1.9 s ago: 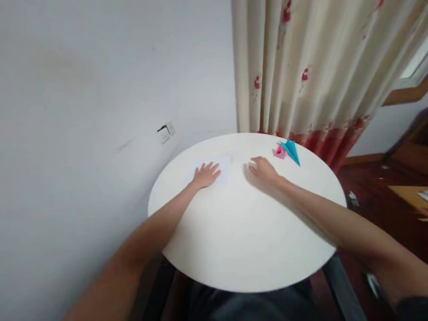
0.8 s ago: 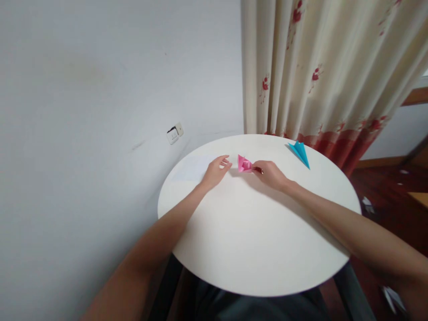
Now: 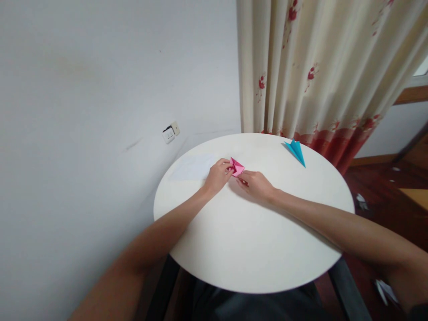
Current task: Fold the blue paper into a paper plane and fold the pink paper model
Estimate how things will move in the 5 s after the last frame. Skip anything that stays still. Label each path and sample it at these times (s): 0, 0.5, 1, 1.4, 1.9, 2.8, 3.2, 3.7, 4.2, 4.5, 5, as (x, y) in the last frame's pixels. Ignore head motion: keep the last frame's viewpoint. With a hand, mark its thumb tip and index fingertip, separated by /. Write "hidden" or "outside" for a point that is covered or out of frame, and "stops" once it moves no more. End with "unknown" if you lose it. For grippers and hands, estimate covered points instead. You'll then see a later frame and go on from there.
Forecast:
pink origami paper: (236, 168) (237, 177) (234, 169) (229, 163) (227, 167) (240, 173) (242, 173) (243, 173) (242, 175) (245, 170) (243, 169)
left hand: (234, 169)/(237, 169) (236, 172)/(239, 174) (231, 165)/(231, 166) (220, 156)/(219, 161) (219, 154)/(217, 160) (232, 169)/(237, 171) (238, 169)/(237, 171) (241, 173)/(240, 172) (239, 172)/(239, 174) (240, 173)/(240, 175) (234, 164)/(233, 167)
right hand: (239, 180)/(238, 185) (242, 180)/(241, 184) (244, 173)/(241, 172) (246, 172)/(244, 172) (244, 175)/(238, 176) (243, 174)/(244, 178) (247, 170)/(247, 175) (247, 171)/(246, 175) (247, 173)/(248, 177) (248, 171)/(250, 177) (253, 170)/(254, 174)

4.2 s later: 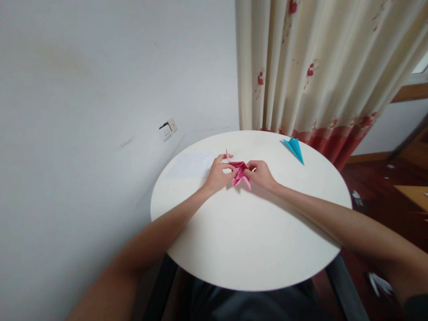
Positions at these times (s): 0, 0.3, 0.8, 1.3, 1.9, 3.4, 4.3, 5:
pink origami paper: (240, 173) (243, 168) (241, 167) (238, 171) (237, 175) (242, 155) (233, 164) (234, 163)
left hand: (237, 170)/(237, 172) (238, 171)/(238, 172) (232, 161)/(230, 165) (232, 169)/(226, 153) unknown
right hand: (245, 171)/(246, 175) (246, 169)/(249, 175) (251, 167)/(252, 172) (249, 169)/(250, 173) (246, 172)/(248, 177) (263, 149)/(259, 159) (250, 162)/(248, 164) (249, 161)/(248, 166)

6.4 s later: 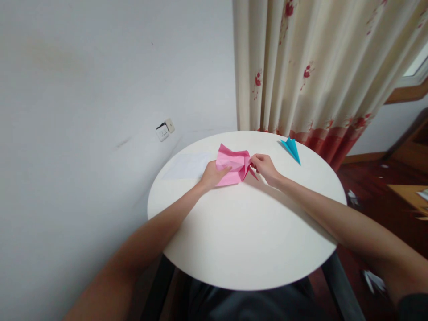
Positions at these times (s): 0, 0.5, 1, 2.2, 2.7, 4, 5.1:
pink origami paper: (233, 166) (235, 161) (244, 163) (225, 172) (239, 162) (240, 162) (189, 164)
left hand: (233, 166)/(230, 166) (229, 163)/(227, 160) (232, 171)/(231, 166) (213, 156)/(217, 160) (206, 151)/(217, 143) (228, 164)/(224, 152) (181, 158)/(172, 147)
right hand: (251, 162)/(251, 165) (259, 155)/(262, 158) (272, 144)/(271, 148) unknown

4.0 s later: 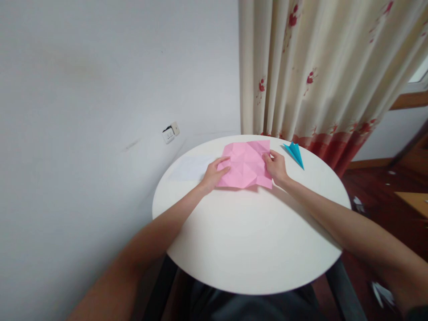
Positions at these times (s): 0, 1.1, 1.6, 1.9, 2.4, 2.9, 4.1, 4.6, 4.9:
pink origami paper: (245, 165) (194, 166) (191, 166) stops
blue origami paper: (294, 153) (294, 153) (293, 150) (271, 156) (241, 178) (244, 177) (247, 174) (247, 174) (242, 173)
left hand: (232, 167)/(228, 155) (186, 160)/(178, 149) (211, 168)/(207, 163) (212, 160)/(211, 153) (238, 180)/(239, 182) (239, 177)/(242, 179) (241, 170)/(243, 164) (240, 172)/(244, 160) (228, 162)/(229, 157)
right hand: (263, 154)/(260, 155) (263, 163)/(260, 159) (287, 162)/(290, 158) (266, 168)/(265, 168) (242, 181)/(241, 187) (248, 174)/(244, 174) (246, 166)/(251, 166) (246, 166)/(250, 166) (247, 164)/(247, 169)

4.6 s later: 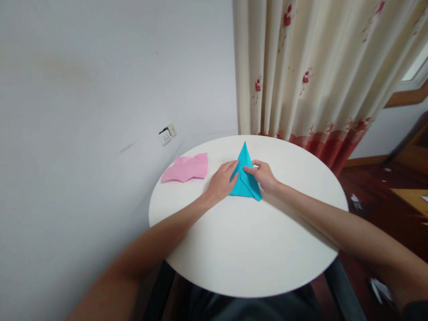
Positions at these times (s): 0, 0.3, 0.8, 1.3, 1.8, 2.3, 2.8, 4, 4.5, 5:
blue origami paper: (244, 177) (239, 175) (239, 181) (242, 188) (241, 180) (242, 185) (242, 185) (243, 190) (239, 188) (239, 186)
left hand: (237, 174)/(241, 161) (225, 163)/(226, 159) (229, 164)/(229, 165) (233, 168)/(229, 171) (226, 164)/(221, 168) (226, 163)/(221, 168) (220, 161)/(215, 164) (222, 167)/(219, 168) (220, 164)/(222, 164) (219, 160)/(220, 160)
right hand: (243, 168)/(248, 167) (244, 166)/(244, 170) (242, 173)/(244, 164) (244, 175)/(245, 162) (245, 164)/(238, 170) (247, 169)/(240, 166) (251, 164)/(251, 167) (260, 161)/(258, 163) (255, 161)/(255, 163) (253, 164)/(251, 160)

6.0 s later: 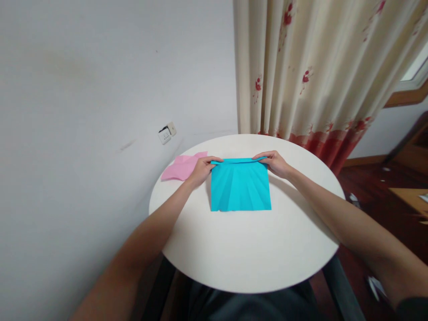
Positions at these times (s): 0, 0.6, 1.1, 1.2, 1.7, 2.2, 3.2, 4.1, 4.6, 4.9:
pink origami paper: (185, 167) (185, 167) (185, 167) (185, 167) (185, 167) (185, 167) (185, 167) (185, 167) (173, 178) (172, 177)
blue origami paper: (240, 184) (239, 180) (242, 177) (242, 176) (215, 163) (190, 166) (188, 165) stops
left hand: (217, 166)/(222, 161) (219, 160)/(219, 162) (221, 159)/(223, 163) (225, 164)/(226, 164) (201, 152)/(198, 146) (178, 153)/(170, 144) (234, 179)/(232, 171) (207, 175)/(206, 166) (203, 177)/(207, 170) (199, 172)/(205, 171)
right hand: (257, 162)/(254, 160) (257, 158)/(254, 159) (257, 153)/(262, 162) (258, 152)/(263, 161) (256, 160)/(253, 161) (248, 167)/(247, 169) (242, 179)/(240, 173) stops

